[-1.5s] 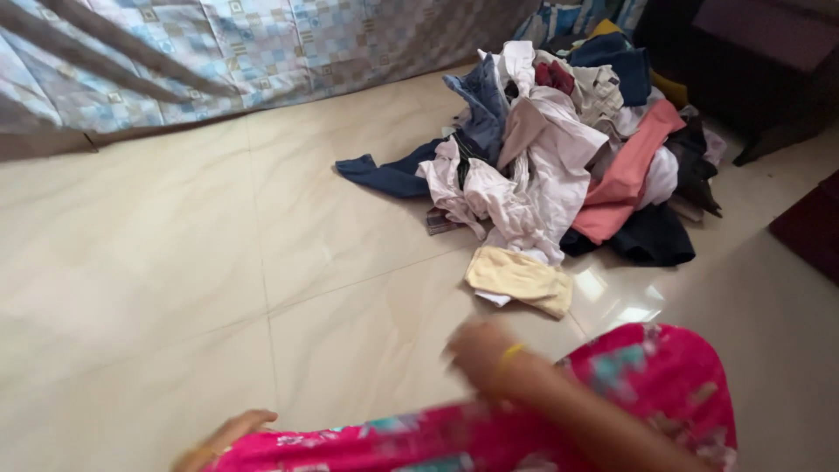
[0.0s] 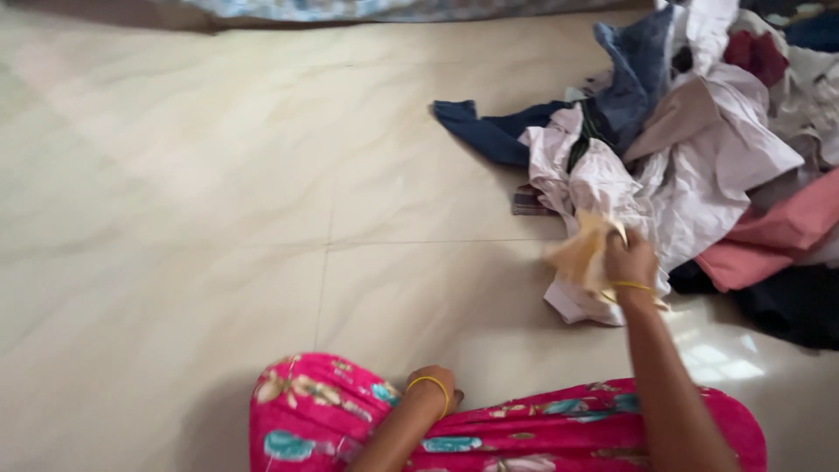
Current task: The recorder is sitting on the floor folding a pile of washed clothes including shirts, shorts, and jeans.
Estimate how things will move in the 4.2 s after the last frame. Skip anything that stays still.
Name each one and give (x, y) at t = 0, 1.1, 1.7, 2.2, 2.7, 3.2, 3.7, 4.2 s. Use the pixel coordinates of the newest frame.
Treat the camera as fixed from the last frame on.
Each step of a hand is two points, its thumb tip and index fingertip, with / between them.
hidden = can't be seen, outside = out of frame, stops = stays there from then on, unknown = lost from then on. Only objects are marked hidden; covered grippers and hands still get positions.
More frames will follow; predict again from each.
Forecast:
small yellow towel with dark stripe: (586, 256) (457, 216) (441, 235) (395, 234) (404, 247) (410, 229) (402, 219) (406, 221)
left hand: (464, 393)/(448, 393) (410, 301)/(404, 295) (388, 243)/(372, 231) (352, 296)/(345, 270) (350, 294)/(346, 293) (373, 201)/(371, 199) (382, 208)/(383, 198) (384, 225)/(376, 202)
right hand: (587, 250)/(594, 243) (430, 348)/(453, 280) (439, 360)/(440, 307) (445, 298)/(435, 282) (458, 299)/(456, 291) (460, 224)/(467, 220) (418, 236)/(429, 206) (439, 230)/(457, 205)

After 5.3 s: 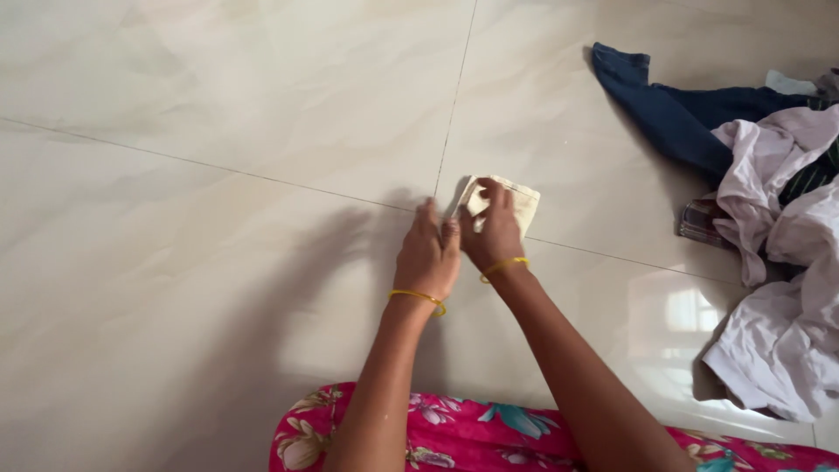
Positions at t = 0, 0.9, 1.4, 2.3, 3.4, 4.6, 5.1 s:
small yellow towel with dark stripe: (501, 210) (483, 239) (156, 211) (57, 274) stops
white undershorts: (810, 236) (810, 236) (810, 236) (810, 236) (693, 235) (465, 248) (499, 268)
left hand: (451, 219)/(420, 201) (461, 233)/(438, 221) (140, 228)/(101, 209) (234, 262)/(205, 218) (474, 315)/(486, 291) (509, 280)/(497, 271) (529, 285)/(527, 273)
right hand: (459, 219)/(484, 184) (546, 314)/(575, 283) (547, 316)/(575, 286) (547, 311)/(577, 281) (636, 250)/(645, 242) (540, 278)/(535, 264) (560, 287)/(557, 273)

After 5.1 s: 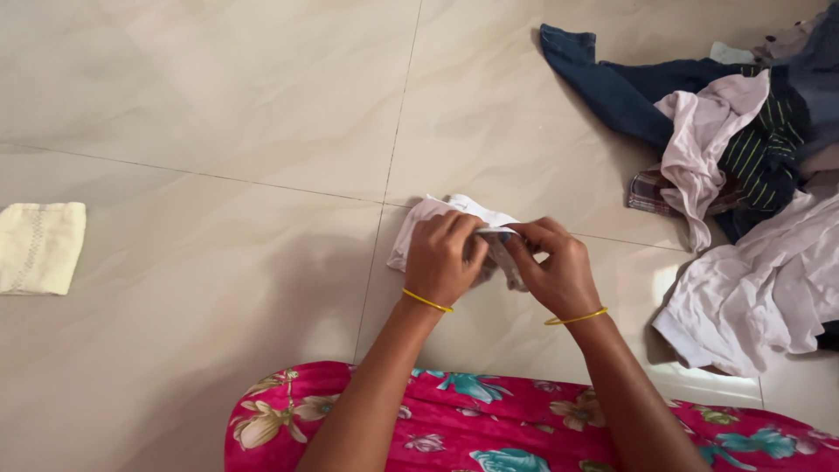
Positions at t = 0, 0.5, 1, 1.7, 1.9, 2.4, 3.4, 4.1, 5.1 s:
white undershorts: (459, 229) (483, 241) (492, 247) (490, 239) (473, 256) (477, 252) (442, 229) (515, 242) (518, 302)
left hand: (483, 240)/(480, 228) (417, 215)/(413, 206) (465, 229)/(442, 211) (439, 220)/(420, 215) (414, 215)/(402, 209) (419, 215)/(445, 215) (431, 276)/(434, 266) (487, 216)/(512, 200) (449, 328)/(402, 297)
right hand: (511, 239)/(509, 228) (525, 248)/(526, 226) (543, 243)/(521, 241) (538, 249)/(510, 224) (514, 264)/(509, 236) (532, 263)/(518, 263) (521, 313)/(490, 298) (555, 279)/(544, 265) (602, 282)/(602, 283)

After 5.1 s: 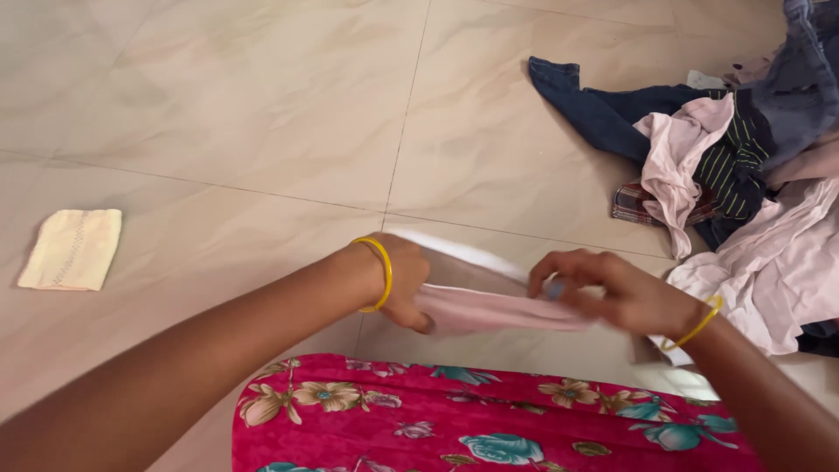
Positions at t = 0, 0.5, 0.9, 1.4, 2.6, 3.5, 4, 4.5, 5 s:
white undershorts: (485, 295) (486, 251) (504, 236) (538, 204) (470, 213) (458, 198) (422, 199) (27, 236) (9, 370)
left hand: (437, 330)/(396, 304) (418, 240)/(426, 232) (424, 208)/(450, 181) (440, 171)/(450, 162) (432, 225)/(431, 216) (441, 198)/(437, 170) (384, 200)/(371, 194) (23, 257)/(6, 241) (20, 387)/(6, 400)
right hand: (569, 284)/(570, 285) (576, 278)/(567, 261) (580, 245)/(577, 233) (618, 204)/(637, 197) (518, 238)/(518, 226) (470, 213)/(486, 185) (497, 253)/(525, 233) (507, 257)/(533, 236) (507, 256)/(533, 236)

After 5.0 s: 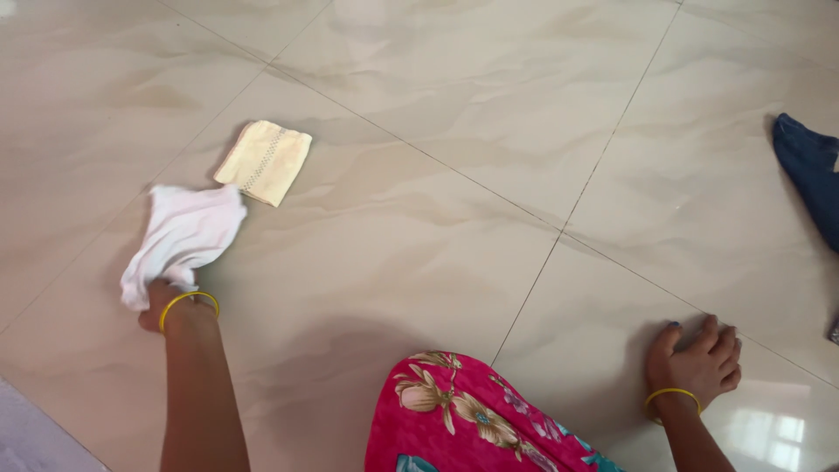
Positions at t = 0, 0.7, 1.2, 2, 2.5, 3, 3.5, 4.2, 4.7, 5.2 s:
white undershorts: (184, 239) (225, 239) hidden hidden (304, 275) stops
pale pink camisole: outside outside outside outside (671, 319) (698, 313) (676, 294) (696, 288) (633, 291) (660, 290)
left hand: (185, 255)/(170, 260) (287, 223)/(220, 224) (575, 280)/(527, 228) (590, 290)/(565, 267) (603, 295)/(589, 284) (717, 328)/(713, 309) (565, 227)/(572, 221) (791, 392)/(797, 380) (629, 249)/(619, 243) (511, 233)/(510, 245)
right hand: (674, 328)/(714, 318) (683, 334)/(727, 327) (676, 333)/(729, 325) (804, 341)/(807, 323) (724, 330)/(751, 340) (728, 317)/(715, 301) (794, 365)/(778, 351) (638, 278)/(619, 229) (638, 257)/(617, 238) (791, 311)/(799, 286)

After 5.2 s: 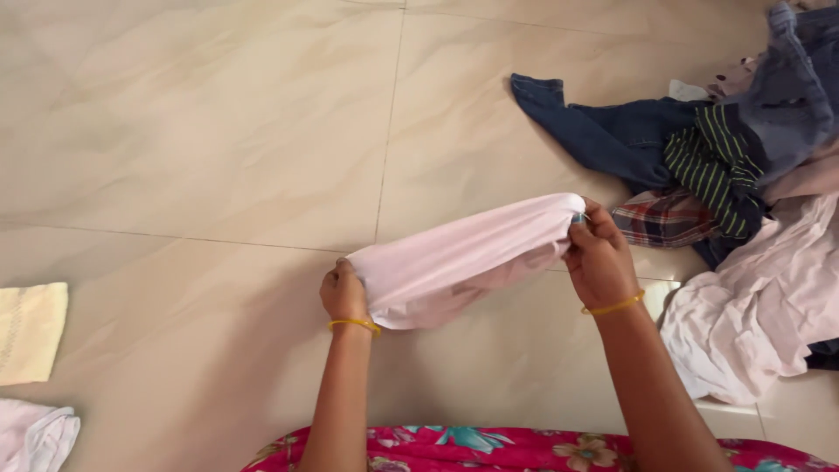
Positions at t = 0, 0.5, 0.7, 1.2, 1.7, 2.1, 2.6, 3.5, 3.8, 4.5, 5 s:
pale pink camisole: (461, 260) (473, 253) (484, 258) (466, 240) (477, 132) (451, 244) (471, 159) (559, 219) (458, 211) (439, 204) (465, 170)
left hand: (345, 260)/(353, 269) (416, 279)/(407, 240) (429, 268)/(420, 247) (362, 213)/(360, 221) (330, 147)/(340, 129) (356, 286)/(359, 265) (359, 172)/(354, 178) (338, 189)/(332, 202) (367, 155)/(357, 177) (400, 225)/(388, 228) (407, 180)/(404, 159)
right hand: (552, 232)/(550, 210) (454, 287)/(465, 258) (490, 257)/(482, 249) (535, 243)/(499, 231) (580, 167)/(568, 134) (547, 294)/(531, 277) (592, 181)/(595, 185) (723, 226)/(695, 222) (567, 145)/(546, 143) (490, 212)/(493, 214) (526, 168)/(519, 147)

